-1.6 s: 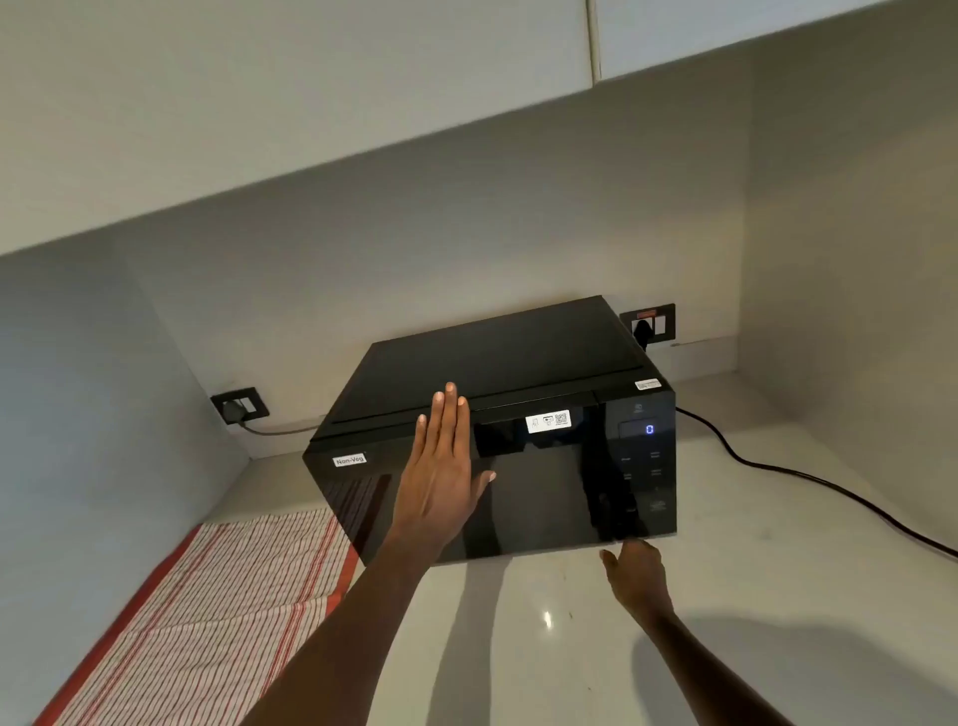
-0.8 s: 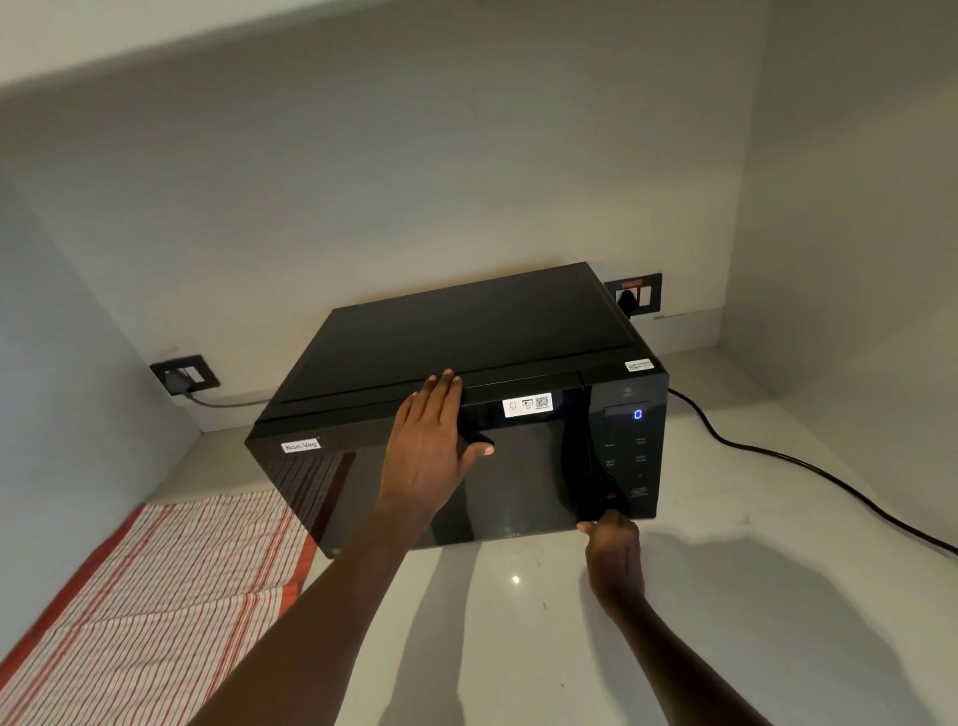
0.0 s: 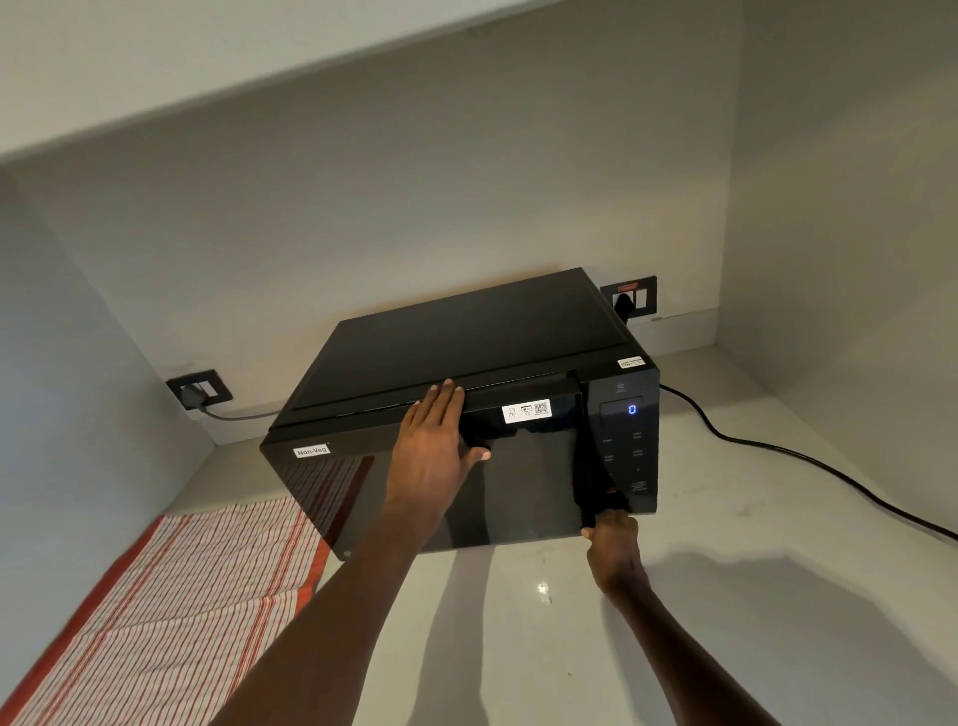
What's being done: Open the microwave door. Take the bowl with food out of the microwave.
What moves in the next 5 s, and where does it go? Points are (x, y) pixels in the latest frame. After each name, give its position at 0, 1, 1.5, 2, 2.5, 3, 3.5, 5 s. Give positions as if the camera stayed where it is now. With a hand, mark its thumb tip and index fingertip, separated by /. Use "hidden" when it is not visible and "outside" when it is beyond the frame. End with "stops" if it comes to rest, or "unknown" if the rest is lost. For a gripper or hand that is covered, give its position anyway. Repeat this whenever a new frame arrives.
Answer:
black microwave door: (442, 479) (444, 517) (425, 543) (382, 612) (300, 689) outside outside (212, 682)
left hand: (488, 443)/(454, 383) (466, 447)/(451, 419) (450, 469)/(444, 452) (383, 548)/(387, 510) (275, 654)/(271, 582) (148, 697)/(174, 619) (105, 711)/(143, 625) (374, 508)/(378, 524)
right hand: (594, 532)/(598, 514) (599, 588)/(587, 578) (586, 636)/(578, 605) outside outside outside outside (488, 479)/(497, 495)

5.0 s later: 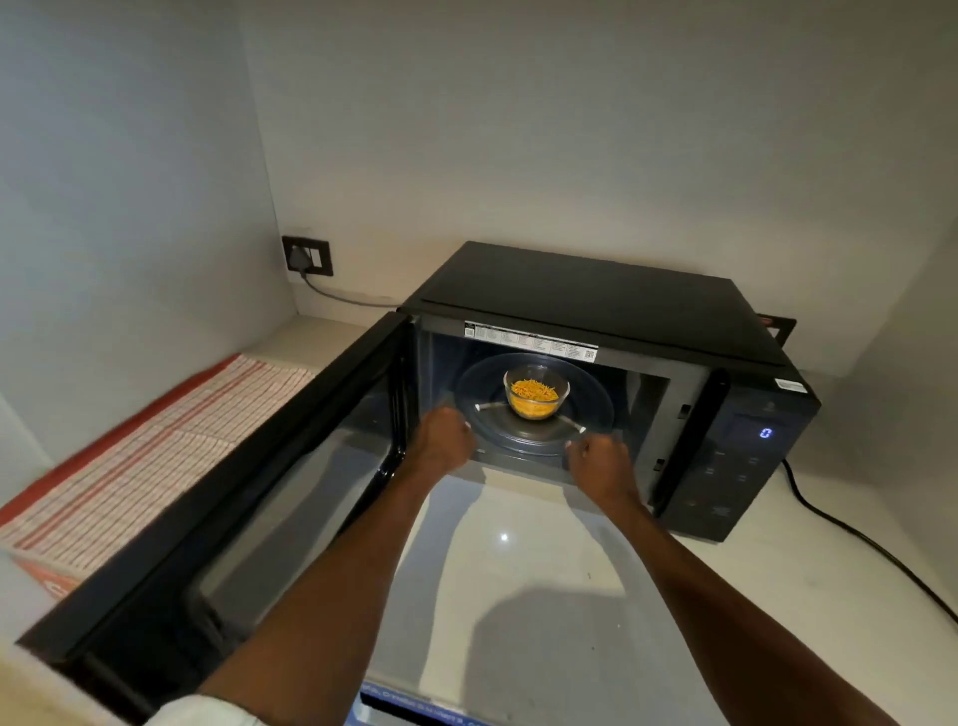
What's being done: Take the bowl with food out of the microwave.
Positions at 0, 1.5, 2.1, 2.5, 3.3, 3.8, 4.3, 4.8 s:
glass bowl with yellow food: (534, 394) (536, 398) (521, 422) (498, 437) (400, 349) (285, 318) (219, 341) (218, 392)
left hand: (460, 421)/(456, 437) (513, 392)/(519, 401) (491, 417)/(494, 433) (459, 432)/(454, 453) (338, 311)/(335, 340) (221, 297)/(225, 323) (161, 319)/(157, 343) (177, 383)/(174, 391)
right hand: (575, 441)/(576, 460) (558, 403)/(561, 406) (550, 420)/(555, 434) (534, 430)/(543, 454) (443, 327)/(449, 366) (325, 302)/(333, 332) (246, 349)/(250, 356) (233, 401)/(227, 398)

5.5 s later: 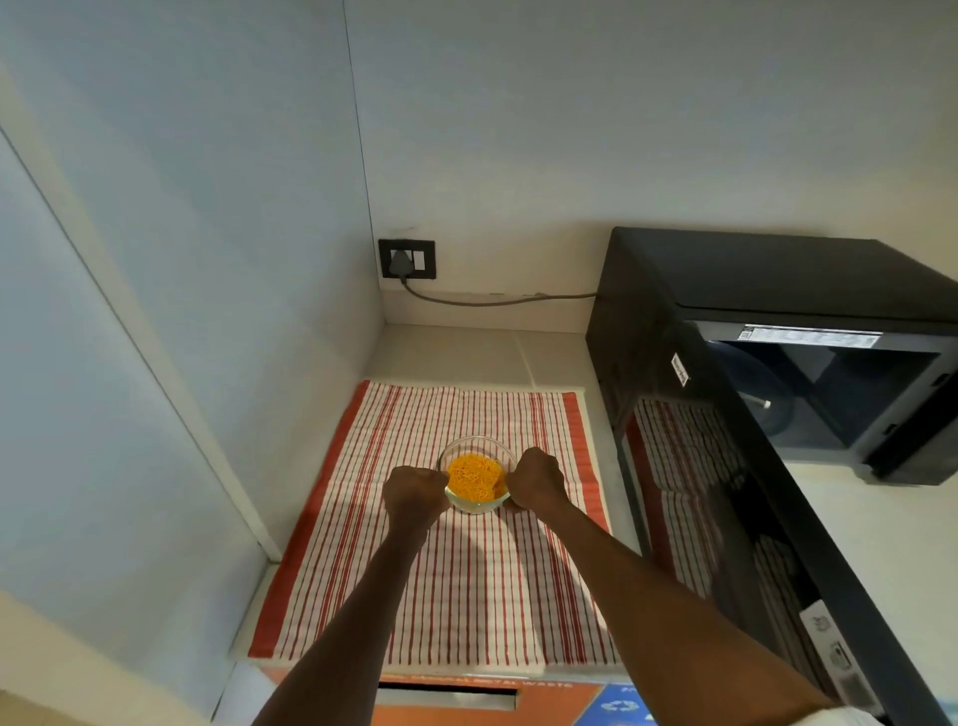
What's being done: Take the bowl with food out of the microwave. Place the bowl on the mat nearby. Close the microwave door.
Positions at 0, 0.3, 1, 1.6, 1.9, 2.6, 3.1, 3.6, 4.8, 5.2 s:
black microwave door: (741, 524) (741, 524) (741, 524) (741, 524) (745, 560) (775, 557) (837, 535) (835, 474) (792, 418) (790, 415)
left hand: (462, 485)/(456, 485) (452, 483)/(447, 487) (400, 457)/(409, 478) (605, 422)/(607, 401) (727, 458)/(731, 428) (812, 485)/(825, 439) (922, 483)/(929, 445) outside (912, 369)/(934, 325) (914, 368)/(937, 322)
right hand: (504, 484)/(514, 482) (506, 484)/(514, 483) (535, 421)/(539, 437) (713, 345)/(692, 363) (803, 414)/(789, 420) (859, 499)/(848, 478) outside outside outside outside

